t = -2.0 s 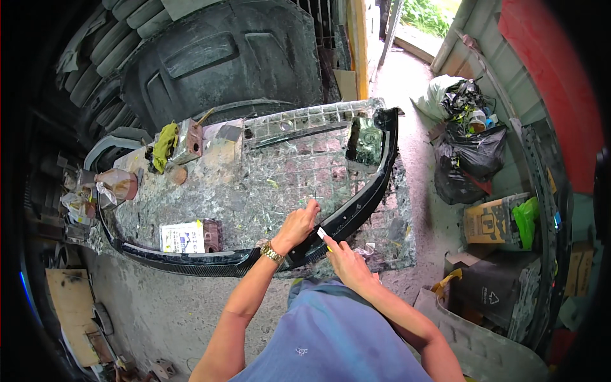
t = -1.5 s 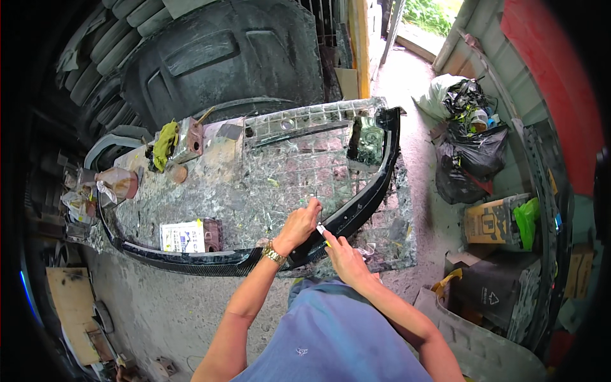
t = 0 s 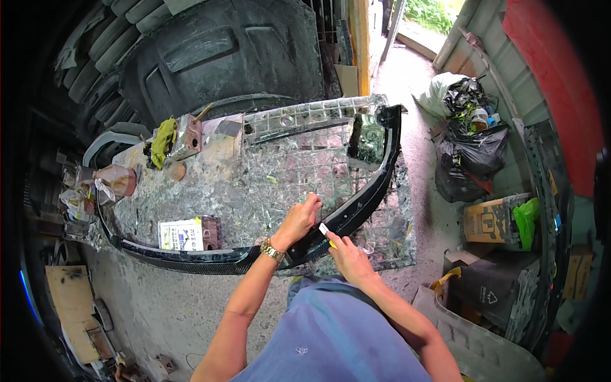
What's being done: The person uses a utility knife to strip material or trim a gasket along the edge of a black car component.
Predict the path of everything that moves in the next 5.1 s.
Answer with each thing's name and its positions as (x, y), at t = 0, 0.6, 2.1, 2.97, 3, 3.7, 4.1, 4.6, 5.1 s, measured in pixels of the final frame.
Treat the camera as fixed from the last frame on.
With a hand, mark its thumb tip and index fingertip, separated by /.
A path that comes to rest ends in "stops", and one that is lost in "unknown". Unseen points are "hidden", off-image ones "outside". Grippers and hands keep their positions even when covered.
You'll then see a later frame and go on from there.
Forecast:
yellow utility knife: (331, 241) (356, 245) (343, 245) (333, 242) (333, 242) (331, 240) (331, 242) (330, 237) (333, 242)
left hand: (319, 203)/(317, 202) (320, 216)/(324, 211) (317, 225)/(322, 220) (322, 216)/(319, 214) (322, 216)/(319, 214) (321, 209)/(318, 207) stops
right hand: (332, 250)/(330, 231) (351, 251)/(353, 232) (341, 253)/(340, 235) (333, 251)/(331, 233) (333, 251)/(331, 233) (331, 249)/(331, 232) (331, 251)/(330, 234) (329, 246)/(329, 228) (334, 251)/(333, 234)

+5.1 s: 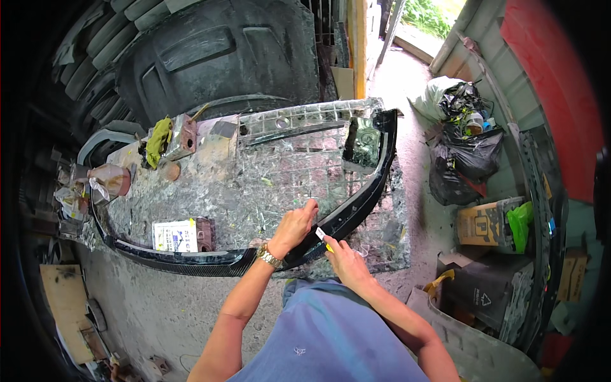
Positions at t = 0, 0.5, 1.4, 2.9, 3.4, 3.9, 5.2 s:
yellow utility knife: (327, 244) (327, 245) (328, 243) (327, 242) (330, 241) (361, 249) (346, 260)
left hand: (316, 209)/(312, 205) (316, 207)/(313, 203) (316, 206)/(314, 201) (314, 203)/(312, 199) (317, 206)/(313, 202) (322, 218)/(324, 214) (312, 227)/(318, 221)
right hand: (328, 253)/(328, 236) (327, 254)/(326, 237) (328, 252)/(328, 235) (327, 251)/(326, 234) (329, 248)/(329, 231) (357, 254)/(359, 239) (345, 264)/(349, 251)

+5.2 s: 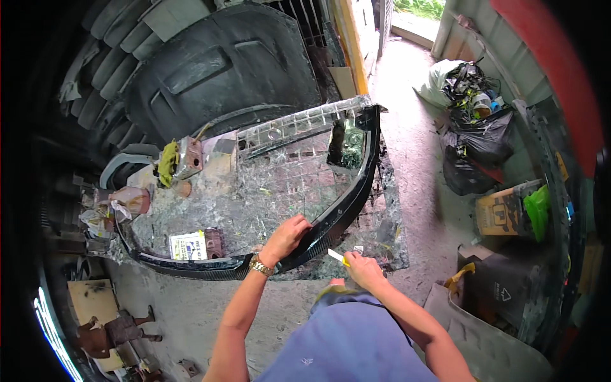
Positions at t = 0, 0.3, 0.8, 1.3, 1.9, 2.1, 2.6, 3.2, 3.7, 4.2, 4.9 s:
yellow utility knife: (345, 261) (371, 253) (378, 247) (338, 256) (332, 252) (329, 253) (323, 247) stops
left hand: (304, 231)/(309, 225) (303, 228)/(305, 223) (309, 224)/(312, 220) (313, 227)/(315, 222) (310, 228)/(313, 224) (310, 227)/(313, 223) (312, 225)/(312, 222) (316, 223)/(313, 219) (315, 220)/(313, 217) stops
right hand: (343, 265)/(347, 252) (364, 256)/(371, 253) (374, 250)/(380, 229) (337, 261)/(335, 242) (332, 258)/(329, 241) (330, 259)/(326, 242) (325, 254)/(322, 238) (325, 251)/(322, 234) stops

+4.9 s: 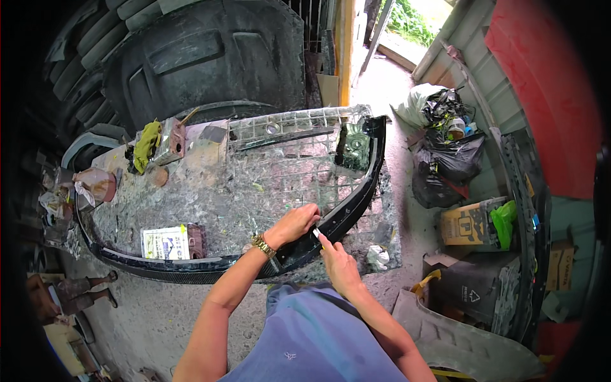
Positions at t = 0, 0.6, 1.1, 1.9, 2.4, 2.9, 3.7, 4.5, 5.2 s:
left hand: (318, 216)/(315, 213) (319, 214)/(315, 211) (316, 212)/(313, 208) (318, 210)/(315, 206) (318, 208)/(314, 204) (317, 208)/(315, 203) (318, 206)/(315, 200) (318, 203)/(316, 198) (318, 200)/(316, 197)

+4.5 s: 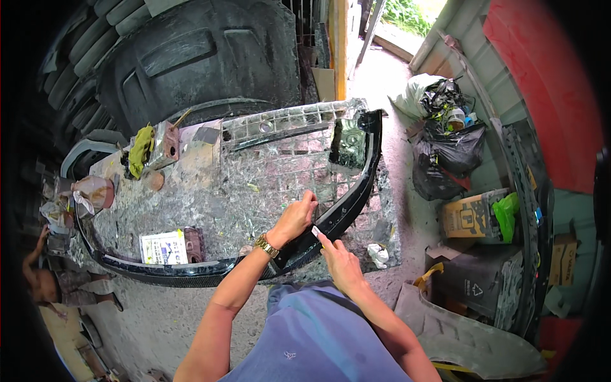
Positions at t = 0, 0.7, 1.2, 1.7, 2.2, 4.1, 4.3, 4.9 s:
yellow utility knife: (324, 242) (323, 240) (323, 242) (323, 243) (326, 238) (334, 249) (325, 242) (326, 239)
left hand: (315, 202)/(313, 197) (314, 199)/(312, 197) (314, 200)/(312, 196) (311, 198)/(310, 196) (313, 199)/(311, 196) (314, 223)/(317, 217) (316, 221)/(316, 217) (317, 216)/(315, 211)
right hand: (324, 251)/(322, 232) (323, 250)/(322, 231) (324, 251)/(322, 232) (325, 253)/(323, 233) (326, 246)/(325, 228) (333, 254)/(333, 237) (327, 250)/(325, 234) (326, 248)/(326, 230)

